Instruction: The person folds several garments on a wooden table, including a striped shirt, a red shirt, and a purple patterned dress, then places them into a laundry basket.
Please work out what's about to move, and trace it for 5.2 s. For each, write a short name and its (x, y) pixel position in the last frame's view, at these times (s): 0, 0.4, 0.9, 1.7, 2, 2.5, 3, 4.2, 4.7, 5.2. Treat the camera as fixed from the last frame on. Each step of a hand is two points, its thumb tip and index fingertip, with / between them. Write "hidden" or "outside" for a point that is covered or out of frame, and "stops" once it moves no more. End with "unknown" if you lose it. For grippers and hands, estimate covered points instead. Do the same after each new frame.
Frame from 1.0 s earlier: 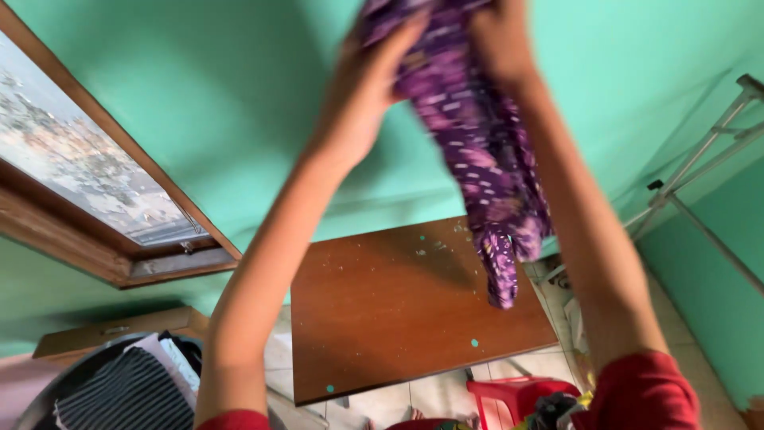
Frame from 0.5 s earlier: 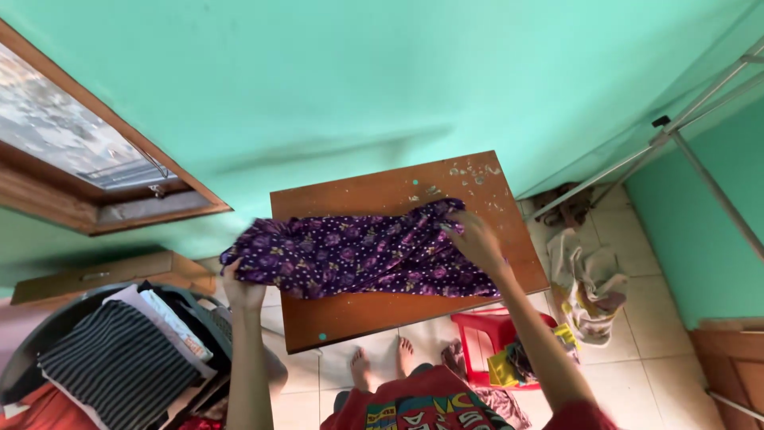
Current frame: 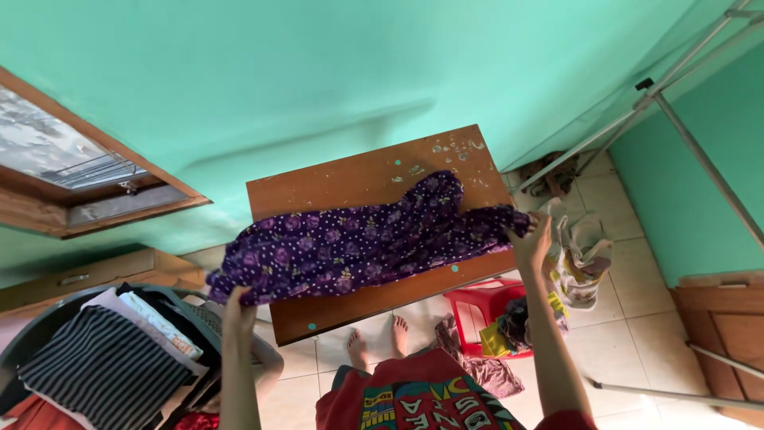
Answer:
purple floral garment: (364, 245) (376, 242) (370, 242) (359, 244) (360, 243) (365, 235) (365, 235) (366, 235) (368, 233) (371, 231)
left hand: (247, 283)/(245, 271) (262, 297)/(231, 288) (488, 218)/(475, 223) (477, 211)/(470, 214) (474, 208)/(468, 212) (477, 217)/(479, 208) (472, 241)/(482, 220) (506, 227)/(505, 229) (507, 243)/(492, 224) (455, 222)/(460, 216)
right hand: (507, 229)/(530, 217) (510, 227)/(515, 224) (506, 230)/(507, 224) (482, 257)/(498, 230) (493, 238)/(498, 238) (504, 251)/(507, 229) (580, 236)/(575, 236) (548, 247)/(546, 244) (541, 245)/(536, 243) (584, 234)/(579, 226)

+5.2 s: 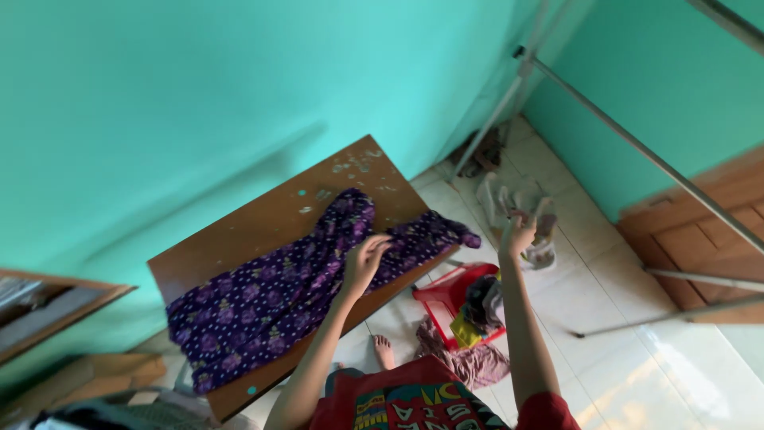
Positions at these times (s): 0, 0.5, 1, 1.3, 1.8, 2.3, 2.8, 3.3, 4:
purple floral garment: (303, 281) (317, 282) (315, 288) (321, 288) (321, 288) (325, 280) (319, 283) (331, 276) (340, 290)
left hand: (383, 244)/(387, 236) (319, 299)/(317, 290) (336, 278)/(328, 276) (364, 260)/(359, 262) (346, 247)/(356, 247) (331, 289)/(323, 268) (333, 294)/(328, 272) (360, 296)/(357, 275) (263, 336)/(271, 320)
right hand: (509, 213)/(503, 207) (369, 200)/(375, 194) (414, 221)/(407, 214) (394, 272)/(383, 246) (377, 268)/(383, 251) (482, 198)/(477, 199) (468, 232)/(451, 257) (483, 184)/(488, 182) (393, 248)/(383, 233)

